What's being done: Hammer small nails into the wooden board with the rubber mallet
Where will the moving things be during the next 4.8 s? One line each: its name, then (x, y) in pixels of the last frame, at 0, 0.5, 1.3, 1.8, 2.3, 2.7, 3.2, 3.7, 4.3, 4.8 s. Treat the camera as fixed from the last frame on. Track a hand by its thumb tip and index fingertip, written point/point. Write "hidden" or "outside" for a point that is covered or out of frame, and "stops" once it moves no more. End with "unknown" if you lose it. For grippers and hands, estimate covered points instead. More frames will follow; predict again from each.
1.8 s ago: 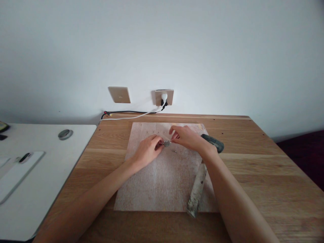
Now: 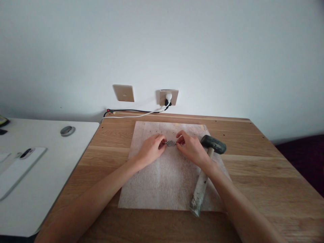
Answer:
rubber mallet: (204, 173) (204, 173) (204, 173) (204, 173) (206, 167) (197, 160) (196, 157) (178, 159) (152, 161) (151, 161)
wooden board: (171, 163) (171, 163) (171, 163) (171, 163) (171, 163) (171, 163) (169, 162) (153, 164) (128, 168) (128, 168)
left hand: (164, 145)/(166, 145) (164, 145)/(165, 145) (164, 146)/(165, 145) (145, 160)/(146, 156) (134, 181)/(138, 163) (134, 182)/(138, 164) (136, 180)/(139, 165) (114, 183)/(118, 169) (84, 179)/(91, 169) (83, 178)/(89, 168)
right hand: (179, 144)/(176, 139) (178, 144)/(175, 139) (181, 142)/(179, 138) (220, 169)/(217, 167) (198, 168)/(205, 175) (193, 161)/(198, 166) (211, 176)/(208, 164) (192, 177)/(190, 165) (167, 181)/(164, 170) (165, 181)/(165, 169)

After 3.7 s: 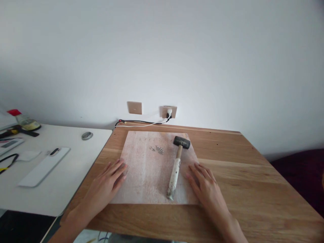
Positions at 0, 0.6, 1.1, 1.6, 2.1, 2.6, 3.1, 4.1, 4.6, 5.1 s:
rubber mallet: (178, 161) (156, 162) (155, 162) (155, 162) (163, 164) (201, 171) stops
wooden board: (156, 165) (136, 167) (136, 167) (136, 167) (143, 169) (176, 174) stops
left hand: (125, 177)/(128, 167) (101, 173)/(104, 167) (101, 172)/(103, 167) (101, 170)/(104, 167) (109, 177)/(111, 169) (145, 183)/(148, 175) (144, 182)/(148, 174) (166, 160)/(172, 161) (165, 159)/(170, 160) (167, 160)/(172, 162)
right hand: (189, 176)/(188, 167) (168, 178)/(166, 170) (167, 179)/(167, 170) (167, 177)/(167, 170) (178, 174)/(177, 172) (217, 185)/(214, 181) (216, 184)/(214, 180) (196, 171)/(202, 182) stops

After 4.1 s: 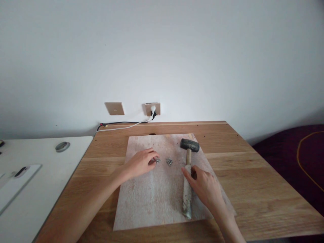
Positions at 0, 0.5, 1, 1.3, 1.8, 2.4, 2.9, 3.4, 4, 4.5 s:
rubber mallet: (188, 169) (188, 169) (188, 168) (195, 167) (203, 165) (201, 166) (208, 165) (206, 162) (205, 164) (204, 165)
small metal nail: (156, 160) (155, 160) (156, 160) (167, 152) (183, 140) (186, 141) (187, 142) (186, 139) hidden hidden
left hand: (153, 162)/(159, 162) (151, 162)/(156, 161) (154, 162)/(158, 164) (155, 155)/(157, 157) (181, 142)/(183, 144) (184, 142)/(187, 142) (185, 144)/(187, 144) (184, 143)/(188, 137) stops
right hand: (184, 169)/(191, 179) (183, 169)/(192, 179) (185, 168)/(191, 178) (192, 165)/(199, 177) (198, 162)/(201, 166) (196, 163)/(200, 168) (202, 160)/(203, 162) (199, 157)/(200, 151) (198, 160)/(199, 153) (198, 160)/(199, 154)

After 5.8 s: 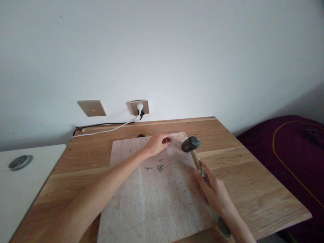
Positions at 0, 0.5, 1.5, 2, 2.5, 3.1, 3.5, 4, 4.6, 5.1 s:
rubber mallet: (202, 173) (204, 173) (191, 171) (199, 177) (197, 177) (187, 168) (182, 168) (189, 172) (193, 176) (193, 175)
small metal nail: hidden hidden (167, 143) (167, 144) (163, 143) (162, 141) (161, 142) hidden hidden hidden
left hand: (169, 143)/(171, 143) (169, 145)/(171, 145) (164, 149)/(168, 144) (159, 151)/(163, 153) (160, 145)/(163, 146) (161, 146)/(164, 141) (160, 146)/(164, 138) (161, 167)/(164, 168) (158, 171)/(162, 170) (159, 164)/(168, 168)
right hand: (196, 171)/(195, 162) (196, 170)/(196, 162) (184, 168)/(185, 158) (192, 176)/(191, 166) (189, 178)/(192, 165) (179, 167)/(180, 156) (176, 165)/(175, 155) (182, 171)/(183, 160) (186, 175)/(186, 165) (187, 175)/(187, 165)

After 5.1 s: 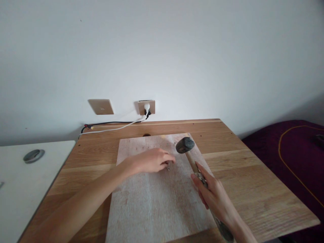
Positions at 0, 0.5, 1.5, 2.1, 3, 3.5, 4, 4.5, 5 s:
rubber mallet: (198, 175) (198, 174) (181, 167) (189, 174) (190, 175) (187, 179) (188, 178) (188, 178) (185, 174)
small metal nail: (172, 163) (162, 144) (160, 143) (160, 146) (160, 146) (160, 146) hidden hidden hidden
small metal nail: hidden hidden hidden hidden hidden (160, 159) (160, 145) (154, 144) (155, 144)
left hand: (165, 163)/(174, 167) (160, 146)/(162, 147) (159, 146)/(163, 138) (154, 170)/(155, 172) (154, 167)/(152, 171) (152, 161)/(156, 162) (153, 149)/(158, 149) (152, 147)/(153, 148) (152, 147)/(155, 148)
right hand: (192, 175)/(192, 165) (190, 175)/(189, 164) (175, 165)/(176, 156) (184, 173)/(183, 164) (184, 175)/(183, 166) (182, 179)/(182, 168) (181, 177)/(180, 167) (181, 176)/(180, 167) (178, 173)/(177, 164)

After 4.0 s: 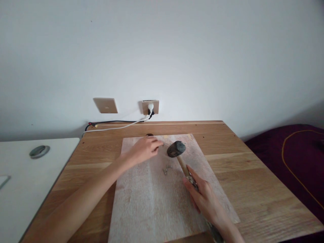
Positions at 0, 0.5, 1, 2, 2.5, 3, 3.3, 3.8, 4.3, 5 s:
rubber mallet: (190, 179) (191, 178) (188, 175) (188, 166) (191, 171) (188, 172) (187, 172) (186, 172) (181, 171) (170, 167)
left hand: (156, 148)/(160, 149) (155, 147)/(156, 148) (155, 147)/(158, 148) (158, 153)/(162, 153) (169, 173)/(165, 176) (153, 146)/(154, 146) (152, 146)/(151, 146) (152, 148)/(153, 148) (150, 147)/(152, 147) (149, 148)/(154, 140)
right hand: (184, 177)/(182, 168) (184, 177)/(183, 168) (181, 173)/(180, 165) (180, 164)/(181, 155) (184, 169)/(184, 161) (181, 171)/(180, 162) (180, 172)/(180, 162) (179, 172)/(179, 162) (174, 170)/(175, 160) (164, 166)/(164, 156)

